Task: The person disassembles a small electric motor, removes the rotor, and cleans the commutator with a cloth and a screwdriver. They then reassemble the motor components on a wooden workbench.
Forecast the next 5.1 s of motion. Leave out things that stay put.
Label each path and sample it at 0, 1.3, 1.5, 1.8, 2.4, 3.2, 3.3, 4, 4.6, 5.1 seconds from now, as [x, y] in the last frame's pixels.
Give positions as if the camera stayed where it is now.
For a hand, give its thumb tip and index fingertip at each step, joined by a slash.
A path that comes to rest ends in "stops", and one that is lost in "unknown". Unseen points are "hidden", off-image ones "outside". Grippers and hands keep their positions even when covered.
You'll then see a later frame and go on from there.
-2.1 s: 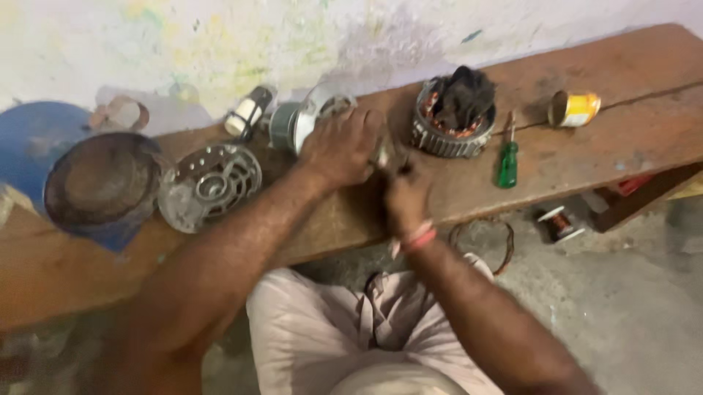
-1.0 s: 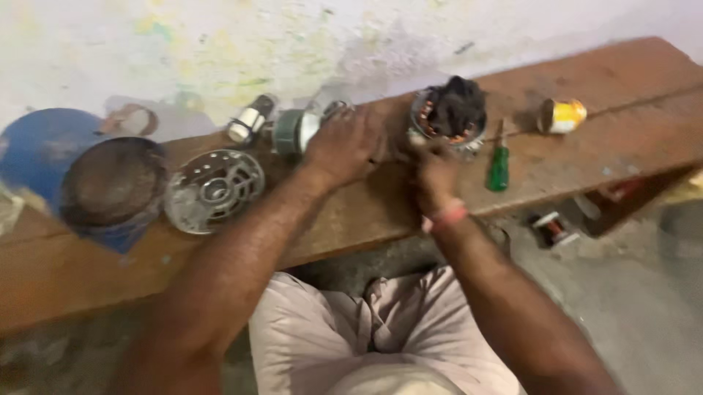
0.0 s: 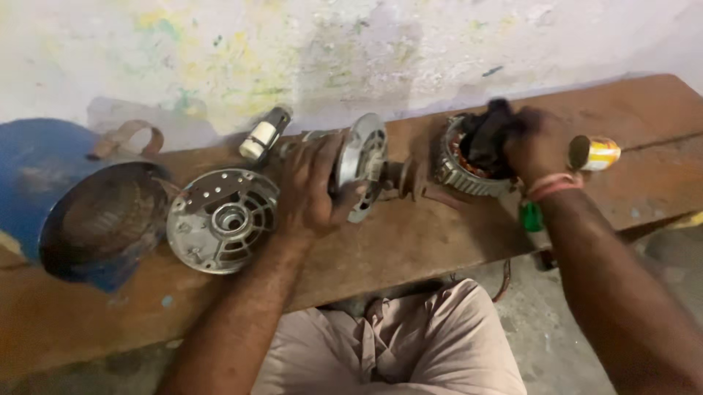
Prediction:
motor rotor with shaft and end cover: [357, 168] [360, 168] [355, 166] [353, 166] [358, 167] [358, 151] [359, 164] stops
black cloth rag: [491, 132] [452, 137] [383, 170] [389, 172] [481, 79] [361, 217] [398, 102] [464, 124] [504, 137] [504, 137]
left hand: [362, 181]/[338, 131] [360, 175]/[338, 131] [355, 176]/[335, 134] [351, 176]/[334, 131] [356, 179]/[336, 130] [364, 184]/[344, 132] [368, 190]/[343, 131] [365, 184]/[340, 128] [369, 187]/[343, 126] [317, 127]/[305, 111]
right hand: [513, 120]/[518, 115] [449, 152]/[429, 143] [374, 184]/[378, 171] [395, 151]/[398, 162] [458, 81]/[474, 67] [371, 196]/[354, 190] [407, 119]/[389, 102] [486, 143]/[479, 135] [456, 213]/[459, 203] [453, 213]/[452, 203]

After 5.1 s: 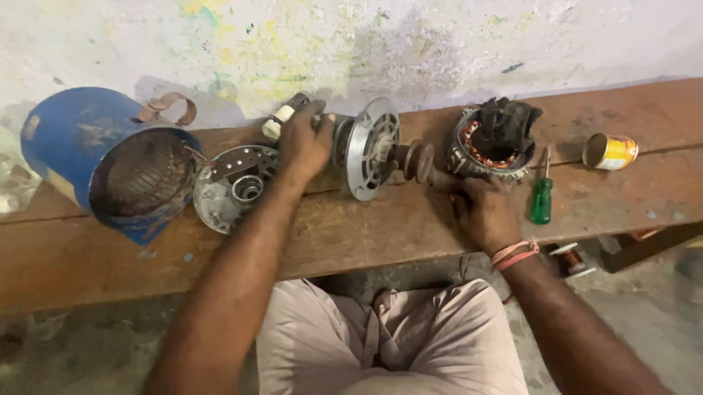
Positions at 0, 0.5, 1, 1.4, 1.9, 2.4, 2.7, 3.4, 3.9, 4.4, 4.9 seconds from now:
motor rotor with shaft and end cover: [368, 149] [366, 146] [382, 146] [397, 146] [395, 151] [378, 137] [386, 145] [395, 147] [394, 138] [379, 133] [376, 131]
small green-backed sandpaper piece: [448, 184] [466, 185] [459, 183] [461, 204] [458, 207] [456, 209] [453, 198] [450, 199] [452, 196] [420, 137] [412, 152]
left hand: [331, 113]/[320, 100] [343, 100]/[309, 109] [368, 109]/[352, 113] [367, 93]/[329, 87] [365, 98]/[360, 104] [401, 77]/[377, 56] [412, 79]/[387, 51] [414, 73]/[373, 53] [396, 97]/[359, 59] [385, 197]/[343, 138] [383, 200]/[343, 146]
right hand: [456, 197]/[456, 188] [472, 196]/[474, 183] [438, 190]/[457, 159] [441, 207]/[457, 191] [441, 212]/[456, 198] [444, 216]/[452, 194] [452, 203]/[448, 191] [451, 204]/[447, 193] [446, 202]/[449, 191] [418, 138]/[417, 131] [410, 162]/[406, 146]

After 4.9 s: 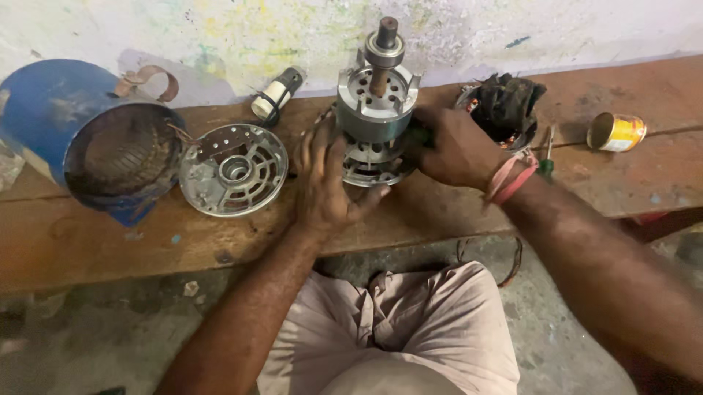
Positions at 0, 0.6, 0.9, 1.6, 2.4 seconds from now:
motor rotor with shaft and end cover: [377, 112] [387, 110] [382, 103] [385, 106] [390, 107]
small green-backed sandpaper piece: [415, 135] [426, 129] [423, 132] [428, 110] [420, 149]
left hand: [383, 186]/[342, 128] [389, 190]/[358, 139] [386, 185]/[361, 137] [390, 185]/[363, 138] [377, 175]/[343, 119]
right hand: [412, 146]/[409, 128] [421, 133]/[410, 125] [431, 136]/[418, 131] [425, 108]/[419, 106] [419, 153]/[408, 141]

